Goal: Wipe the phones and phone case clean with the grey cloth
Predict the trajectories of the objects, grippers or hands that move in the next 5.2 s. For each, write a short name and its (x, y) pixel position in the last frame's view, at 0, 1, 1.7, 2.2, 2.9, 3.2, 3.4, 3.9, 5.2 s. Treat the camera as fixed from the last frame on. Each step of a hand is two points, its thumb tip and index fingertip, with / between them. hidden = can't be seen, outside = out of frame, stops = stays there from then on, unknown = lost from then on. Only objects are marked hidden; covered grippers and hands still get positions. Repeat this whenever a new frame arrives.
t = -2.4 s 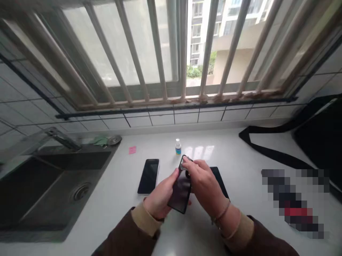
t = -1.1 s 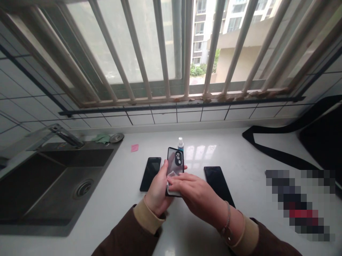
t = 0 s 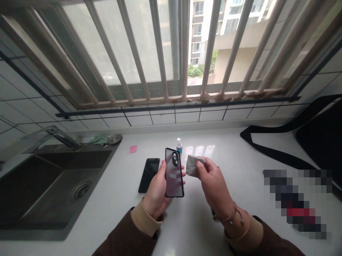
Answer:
translucent phone case with black rim: (174, 173) (171, 172) (170, 172) (180, 185) (178, 180) (180, 183) (182, 185) (176, 178) (177, 175)
small grey cloth: (194, 166) (172, 194) (174, 188) (185, 173) (182, 170) (187, 167) (191, 165) (184, 169) (178, 190)
left hand: (165, 160)/(177, 159) (166, 160)/(176, 164) (165, 160)/(173, 163) (177, 168)/(184, 173) (173, 165)/(182, 165) (176, 166)/(185, 167) (179, 167)/(187, 167) (172, 163)/(181, 163) (179, 171)/(178, 170)
right hand: (197, 162)/(192, 161) (175, 192)/(168, 198) (178, 192)/(177, 194) (190, 178)/(187, 179) (187, 174)/(180, 172) (192, 171)/(186, 170) (195, 167)/(190, 167) (188, 170)/(182, 168) (184, 194)/(174, 190)

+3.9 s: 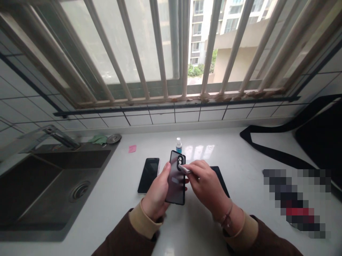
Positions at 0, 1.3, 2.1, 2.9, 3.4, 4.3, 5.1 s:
smartphone with grey back and barcode sticker: (221, 181) (221, 181) hidden (217, 197) (216, 198) (199, 200) (183, 189)
small grey cloth: (184, 169) (178, 191) (198, 169) (206, 161) (206, 161) (197, 159) (178, 168)
left hand: (171, 163)/(181, 163) (179, 171)/(178, 170) (194, 212)/(183, 174) (219, 227)/(214, 199) (220, 224)/(215, 195) (198, 185)/(211, 198) (172, 167)/(187, 164)
right hand: (188, 170)/(182, 168) (185, 194)/(174, 190) (202, 172)/(197, 167) (210, 160)/(208, 163) (210, 160)/(207, 162) (201, 158)/(195, 157) (186, 179)/(171, 170)

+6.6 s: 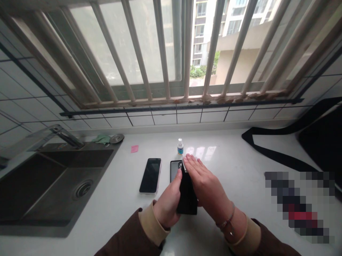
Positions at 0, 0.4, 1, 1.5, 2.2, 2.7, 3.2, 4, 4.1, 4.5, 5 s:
smartphone with grey back and barcode sticker: (188, 191) (168, 170) (176, 174) (182, 180) (156, 168) (163, 169) (157, 168) (180, 192) (178, 188) (171, 172) (179, 195)
small grey cloth: (185, 164) (172, 179) (179, 168) (187, 160) (178, 175) (180, 182) (188, 171) (181, 163) (177, 166) (168, 185) (186, 161)
left hand: (181, 169)/(190, 165) (159, 162)/(176, 162) (169, 161)/(174, 157) (175, 164)/(181, 160) (144, 161)/(155, 155) (172, 169)/(148, 159) (148, 157)/(155, 155) (182, 167)/(189, 168) (177, 164)/(185, 165) (167, 162)/(176, 166) (186, 175)/(190, 168)
right hand: (192, 175)/(181, 161) (180, 193)/(165, 186) (190, 178)/(176, 164) (194, 171)/(184, 157) (180, 182)/(171, 175) (179, 178)/(172, 177) (193, 165)/(188, 165) (190, 176)/(179, 162) (186, 179)/(175, 166) (179, 203)/(161, 199) (195, 176)/(184, 161)

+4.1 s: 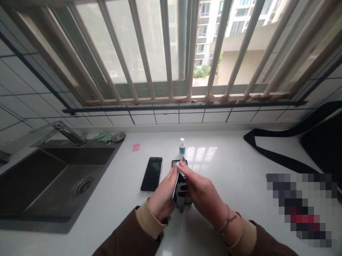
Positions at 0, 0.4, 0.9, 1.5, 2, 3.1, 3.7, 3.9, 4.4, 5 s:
smartphone with grey back and barcode sticker: (180, 188) (173, 172) (181, 194) (179, 184) (180, 183) (167, 170) (161, 169) (162, 168) (161, 168) (164, 169)
small grey cloth: (180, 166) (171, 184) (190, 161) (201, 160) (189, 167) (191, 165) (178, 168) (182, 165) (182, 165) (183, 177)
left hand: (180, 164)/(187, 164) (169, 161)/(178, 165) (189, 174)/(193, 168) (177, 163)/(194, 168) (173, 166)/(181, 164) (177, 171)/(168, 158) (157, 159)/(167, 161) (155, 157)/(165, 161) (161, 158)/(163, 160) (177, 168)/(161, 163)
right hand: (189, 179)/(178, 165) (182, 202)/(164, 198) (197, 176)/(188, 160) (201, 161)/(194, 156) (190, 170)/(183, 161) (193, 166)/(185, 161) (188, 186)/(177, 174) (192, 179)/(182, 165) (192, 179)/(182, 164) (182, 179)/(174, 174)

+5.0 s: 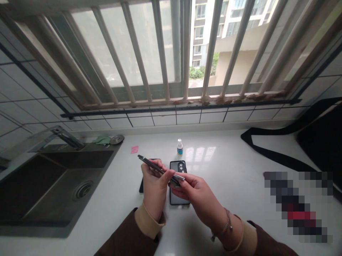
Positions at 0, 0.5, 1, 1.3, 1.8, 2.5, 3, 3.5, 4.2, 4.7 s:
smartphone with grey back and barcode sticker: (160, 171) (165, 171) (156, 170) (161, 174) (178, 193) (170, 181) (159, 174) (177, 191) (158, 175) (174, 187)
small grey cloth: (179, 178) (184, 177) (180, 174) (170, 177) (178, 169) (169, 179) (170, 177) (183, 166) (173, 181) (188, 188)
left hand: (173, 169)/(158, 165) (169, 163)/(168, 156) (138, 162)/(157, 157) (145, 161)/(167, 160) (170, 162)/(183, 158) (161, 161)/(173, 159) (145, 162)/(167, 160) (176, 163)/(190, 167) (145, 159)/(161, 159) (178, 166)/(172, 161)
right hand: (178, 179)/(171, 175) (182, 172)/(175, 174) (183, 179)/(175, 171) (178, 190)/(164, 181) (184, 183)/(172, 169) (176, 196)/(163, 188) (178, 193)/(165, 185) (191, 177)/(180, 164) (180, 189)/(170, 180) (190, 176)/(184, 184)

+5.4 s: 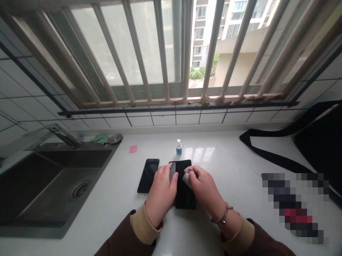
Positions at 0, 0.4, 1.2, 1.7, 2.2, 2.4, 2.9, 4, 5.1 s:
translucent phone case with black rim: (172, 173) (172, 173) hidden hidden hidden hidden (181, 201) hidden hidden
smartphone with grey back and barcode sticker: (184, 186) (184, 183) (179, 182) (179, 181) (179, 181) (179, 181) (181, 180) (189, 190) (173, 163)
small grey cloth: (187, 178) (187, 177) (183, 180) (197, 163) (197, 155) stops
left hand: (178, 174)/(176, 165) (176, 178)/(177, 169) (167, 180)/(176, 168) (169, 179)/(176, 169) (170, 179)/(176, 169) (171, 178)/(176, 168) (175, 171)/(170, 163) (184, 173)/(188, 176) (164, 160)/(165, 158)
right hand: (190, 170)/(185, 173) (192, 170)/(186, 171) (187, 175)/(181, 174) (199, 157)/(198, 154) (204, 156)/(209, 148) (194, 162)/(192, 158) (186, 170)/(184, 167) (195, 159)/(188, 172) (193, 161)/(188, 180)

